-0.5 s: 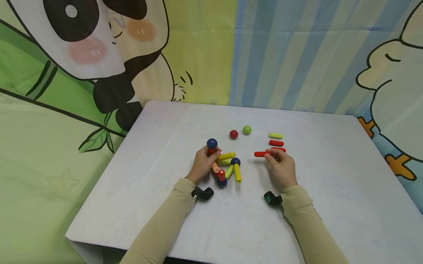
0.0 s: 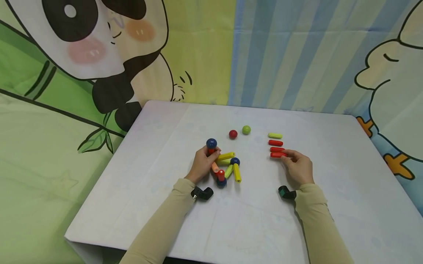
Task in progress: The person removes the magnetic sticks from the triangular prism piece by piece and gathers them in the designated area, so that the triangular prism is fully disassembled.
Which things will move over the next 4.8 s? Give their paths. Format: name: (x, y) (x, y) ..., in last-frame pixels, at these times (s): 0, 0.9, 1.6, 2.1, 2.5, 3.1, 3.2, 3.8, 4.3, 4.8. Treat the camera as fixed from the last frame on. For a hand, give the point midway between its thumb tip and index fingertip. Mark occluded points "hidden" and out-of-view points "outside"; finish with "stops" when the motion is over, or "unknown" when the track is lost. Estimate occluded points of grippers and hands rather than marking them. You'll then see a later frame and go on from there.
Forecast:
long yellow magnetic stick: (237, 172) (237, 172) (236, 172) (235, 166) (241, 161) (250, 157) (254, 153) (282, 145) (295, 140) (298, 140)
right hand: (283, 155) (284, 156) (264, 157) (236, 174) (245, 166) (259, 157) (263, 155) (293, 145) (306, 140) (307, 139)

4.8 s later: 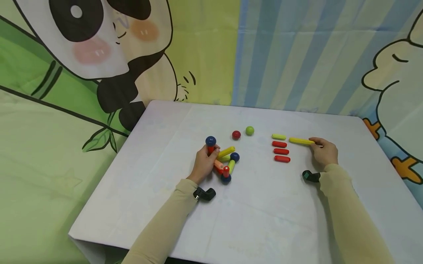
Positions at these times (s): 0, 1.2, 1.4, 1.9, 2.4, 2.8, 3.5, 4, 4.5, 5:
magnetic stick and ball structure: (225, 164) (225, 163) (225, 163) (225, 163) (228, 164) (229, 166) (232, 168) stops
long yellow magnetic stick: (227, 152) (227, 151) (227, 151) (226, 152) (230, 153) (232, 156) (234, 156) (236, 156) (261, 149) (293, 146)
dark blue magnetic ball: (210, 142) (210, 141) (211, 141) (211, 141) (215, 143) (217, 146) stops
long peach magnetic stick: (219, 164) (219, 164) (218, 164) (219, 164) (221, 167) (221, 168) (224, 170) stops
short red magnetic stick: (226, 172) (226, 172) (226, 171) (226, 172) (228, 173) (229, 175) (234, 177) stops
short red magnetic stick: (211, 150) (211, 149) (211, 149) (211, 149) (215, 151) (216, 153) stops
dark blue magnetic ball: (226, 179) (226, 179) (226, 179) (226, 179) (228, 181) (228, 182) (234, 184) stops
left hand: (217, 149) (217, 149) (217, 149) (217, 149) (221, 151) (223, 154) (224, 153) (225, 154) stops
right hand: (312, 141) (313, 140) (316, 140) (300, 142) (242, 152) (234, 154) (239, 154) (243, 153) (268, 147) (303, 146)

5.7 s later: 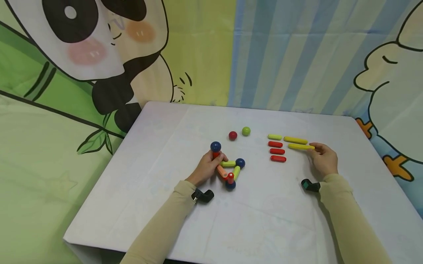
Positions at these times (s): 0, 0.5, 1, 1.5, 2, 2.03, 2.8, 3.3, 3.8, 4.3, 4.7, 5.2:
dark blue magnetic ball: (215, 147) (216, 147) (215, 147) (215, 147) (219, 149) (219, 149) (224, 144) (241, 140) stops
right hand: (311, 146) (308, 148) (309, 148) (281, 139) (233, 147) (231, 147) (223, 143) (239, 139) (240, 140) (240, 138) (245, 141) (231, 157)

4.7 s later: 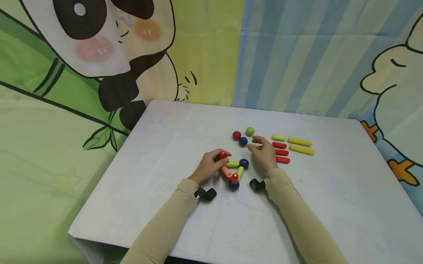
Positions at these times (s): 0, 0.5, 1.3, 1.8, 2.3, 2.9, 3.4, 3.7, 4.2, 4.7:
long peach magnetic stick: (226, 172) (226, 172) (239, 162) (242, 163) (250, 156) (287, 149) (304, 155) stops
short red magnetic stick: (235, 178) (234, 178) (253, 167) stops
dark blue magnetic ball: (234, 186) (234, 186) (244, 180) (251, 177) stops
left hand: (228, 158) (228, 157) (228, 162) (228, 167) stops
right hand: (249, 141) (235, 157) (242, 159) (246, 160) (257, 152) (296, 148) (315, 154) (317, 157) stops

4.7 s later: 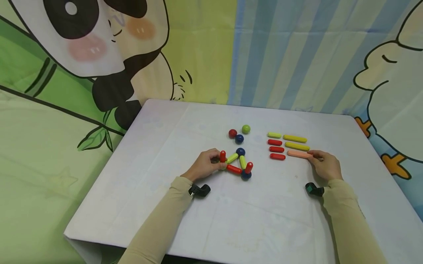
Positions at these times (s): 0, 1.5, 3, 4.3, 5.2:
short red magnetic stick: (249, 168) (251, 167) (277, 163) stops
short red magnetic stick: (223, 156) (221, 159) (220, 159) (222, 160) (240, 163)
left hand: (223, 165) (227, 167) (226, 167) (228, 167) (233, 173)
right hand: (310, 155) (247, 165) (281, 163) (250, 165) (241, 161)

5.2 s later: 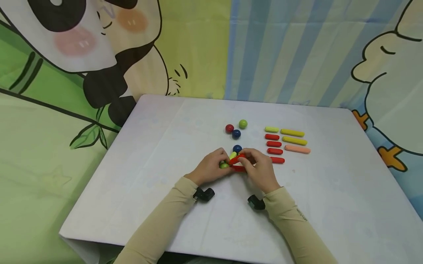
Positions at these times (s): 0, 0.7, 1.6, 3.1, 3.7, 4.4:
magnetic stick and ball structure: (235, 161) (237, 162) (237, 162) (237, 164) (235, 164) (226, 162)
short red magnetic stick: (237, 159) (291, 152) (295, 157) stops
dark blue magnetic ball: hidden (250, 170) (251, 170) (250, 171) (250, 172) (247, 151)
left hand: (230, 170) (231, 169) (231, 169) (232, 172) (229, 173) (222, 171)
right hand: (238, 157) (294, 152) (299, 157) (246, 172) (247, 172) (244, 150)

